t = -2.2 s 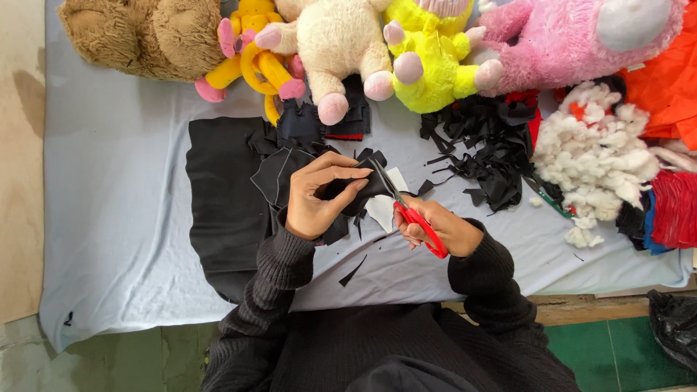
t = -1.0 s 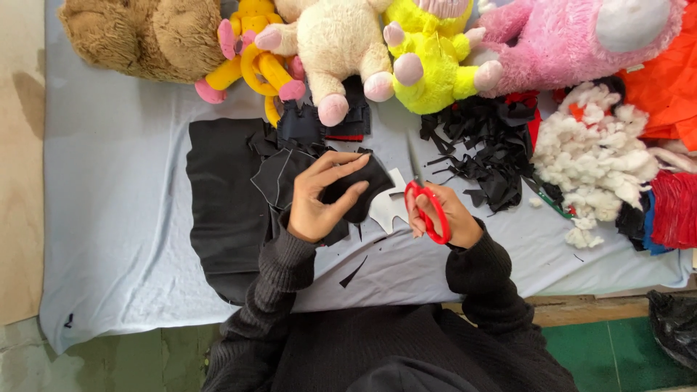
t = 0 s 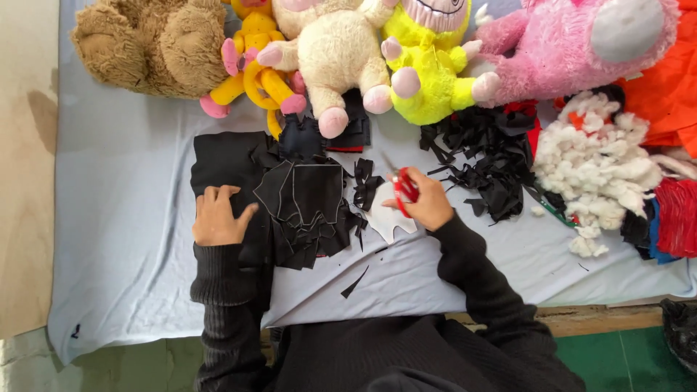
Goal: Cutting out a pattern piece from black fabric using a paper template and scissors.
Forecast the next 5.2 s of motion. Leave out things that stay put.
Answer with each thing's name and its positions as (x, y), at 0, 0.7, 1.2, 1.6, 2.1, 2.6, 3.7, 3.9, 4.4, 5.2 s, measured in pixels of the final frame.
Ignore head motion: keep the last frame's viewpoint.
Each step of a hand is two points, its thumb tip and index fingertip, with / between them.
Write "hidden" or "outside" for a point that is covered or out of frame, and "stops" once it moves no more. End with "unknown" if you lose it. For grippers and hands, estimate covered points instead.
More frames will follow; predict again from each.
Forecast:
red-handled scissors: (401, 182) (379, 176) (475, 153) (456, 156) (443, 159) (435, 166) (500, 149) (473, 159) (431, 185) (433, 177)
irregular black fabric remnant: hidden hidden hidden hidden hidden (245, 215) (276, 179) (349, 178) (363, 177) (373, 178)
bunch of black fabric scraps: (365, 184) (367, 186) (455, 168) hidden hidden hidden hidden hidden hidden hidden
left hand: (256, 210)/(236, 196) (261, 220)/(255, 221) (254, 201)/(239, 202) (269, 213)/(250, 217) (267, 215)/(252, 219) (259, 216)/(253, 221) (247, 170)/(258, 166) (326, 180)/(339, 155) (354, 205)/(348, 190) (365, 189)/(346, 194)
right hand: (384, 206)/(399, 177) (375, 186)/(377, 172) (471, 160)/(479, 155) (436, 165)/(454, 158) (427, 168)/(444, 163) (433, 179)/(441, 163) (484, 155)/(503, 151) (457, 170)/(473, 161) (436, 198)/(438, 178) (435, 197)/(437, 176)

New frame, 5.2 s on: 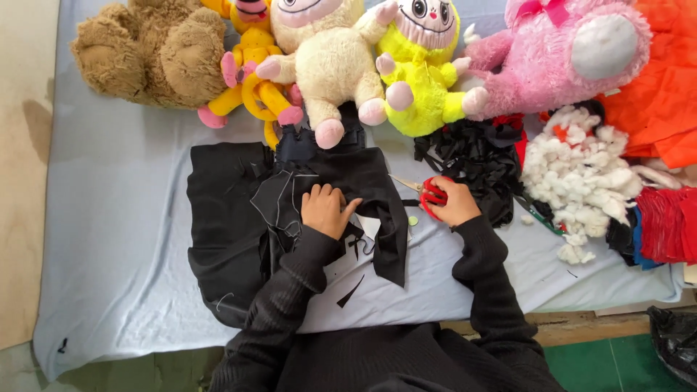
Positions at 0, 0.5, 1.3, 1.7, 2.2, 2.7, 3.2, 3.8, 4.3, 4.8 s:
red-handled scissors: (425, 188) (450, 173) (391, 182) (406, 176) (460, 165) stops
irregular black fabric remnant: (367, 191) (371, 194) (363, 188) (365, 185) (367, 186) (367, 186) (368, 181) (385, 174) (376, 182) (372, 183)
white paper template: (369, 225) (369, 225) (369, 225) (369, 225) (369, 225) (369, 225) (413, 215) (461, 197) (466, 177) (469, 173)
left hand: (359, 201)/(340, 207) (351, 176)/(345, 176) (355, 188)/(359, 170) (360, 191)/(365, 160) (356, 186)/(365, 167) (353, 187)/(367, 169) (343, 176)/(354, 154) (388, 203)/(381, 192) (359, 219)/(355, 216) (345, 173)/(338, 170)
right hand: (427, 208)/(429, 188) (448, 188)/(455, 174) (395, 199)/(396, 180) (405, 194)/(412, 175) (436, 187)/(437, 181) (391, 222)/(402, 197) (417, 200)/(420, 184) (468, 182)/(474, 174) (484, 170)/(481, 177) (492, 174)/(488, 183)

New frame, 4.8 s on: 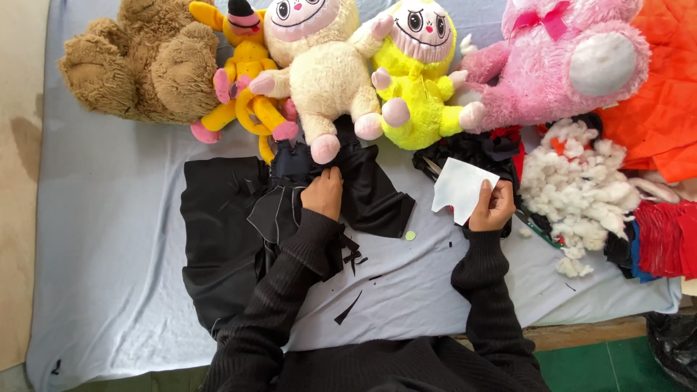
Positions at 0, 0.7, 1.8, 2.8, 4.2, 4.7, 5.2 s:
irregular black fabric remnant: (368, 189) (369, 179) (368, 176) stops
white paper template: (463, 189) (450, 192) (398, 199) (375, 209) stops
small yellow-green tailor's chalk: (411, 235) (411, 235) hidden (412, 228) (399, 204) stops
left hand: (341, 179)/(334, 177) (408, 235)/(392, 218) (363, 187)/(368, 161) (374, 242)/(375, 190) (371, 224)/(371, 189) stops
right hand: (488, 180)/(484, 189) (474, 178)/(470, 185) (413, 187)/(418, 184) (414, 235)/(416, 219) (401, 205)/(407, 206) stops

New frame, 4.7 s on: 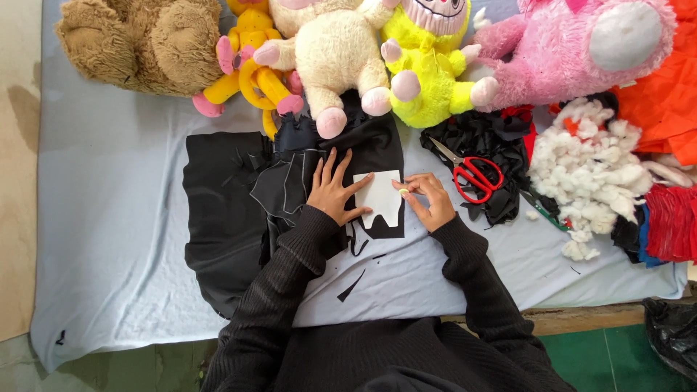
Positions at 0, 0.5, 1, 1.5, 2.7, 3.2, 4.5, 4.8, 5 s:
small yellow-green tailor's chalk: (404, 192) (408, 188) (407, 186) (408, 186) (413, 179) (412, 180) (403, 170) (402, 172) (402, 176)
left hand: (373, 211)/(374, 175) (373, 212)/(374, 175) (366, 195)/(368, 165) (372, 210)/(373, 177) (389, 213)/(391, 192) (386, 214)/(390, 193) (391, 225)/(394, 185) stops
right hand: (404, 194)/(411, 195) (408, 190)/(415, 191) (407, 190)/(415, 191) (407, 189)/(415, 190) (412, 182)/(418, 185) (410, 183)/(417, 185) (402, 170)/(411, 177) (403, 174)/(412, 181) (403, 177)/(412, 183)

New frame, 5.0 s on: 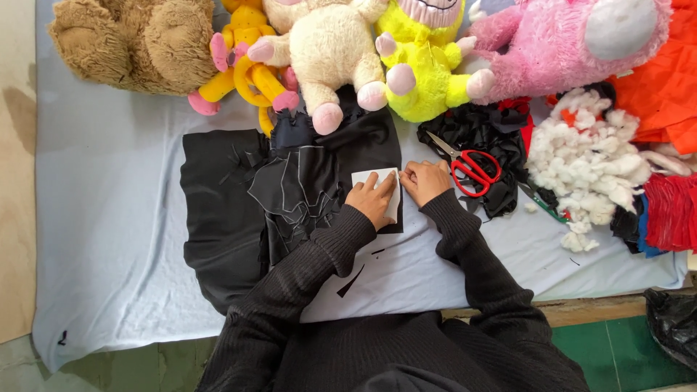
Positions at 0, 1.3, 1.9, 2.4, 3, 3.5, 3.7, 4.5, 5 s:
small yellow-green tailor's chalk: (401, 173) (402, 197) (402, 197) (401, 203) (399, 213) (405, 212) (414, 190) (360, 172) (353, 171)
right hand: (401, 174)/(410, 181) (403, 198)/(413, 207) (404, 196)/(414, 207) (401, 199)/(410, 214) (397, 214)/(408, 226) (406, 215)/(413, 220) (415, 194)/(420, 195) (365, 171)/(368, 172) (356, 171)/(361, 173)

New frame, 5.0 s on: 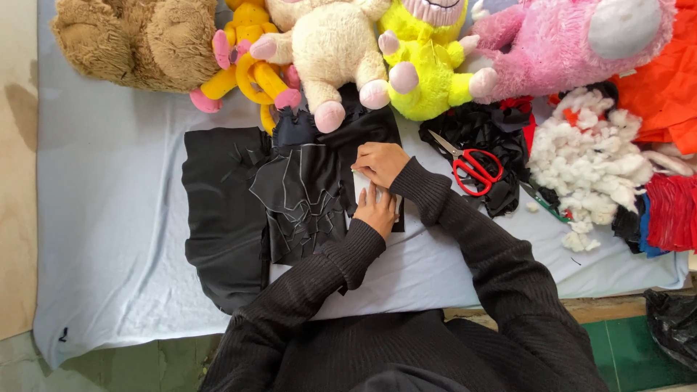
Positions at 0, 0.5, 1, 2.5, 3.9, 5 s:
small yellow-green tailor's chalk: (354, 169) (363, 167) (379, 166) (403, 163) hidden hidden
left hand: (398, 213)/(392, 188) (396, 213)/(392, 185) (397, 213)/(394, 181) (396, 211)/(393, 180) (413, 231)/(394, 191) (413, 232)/(392, 189)
right hand: (357, 168)/(362, 171) (367, 168)/(370, 170) (384, 167)/(387, 167) (408, 169)/(404, 161) (357, 184)/(358, 187) (344, 168)/(351, 172)

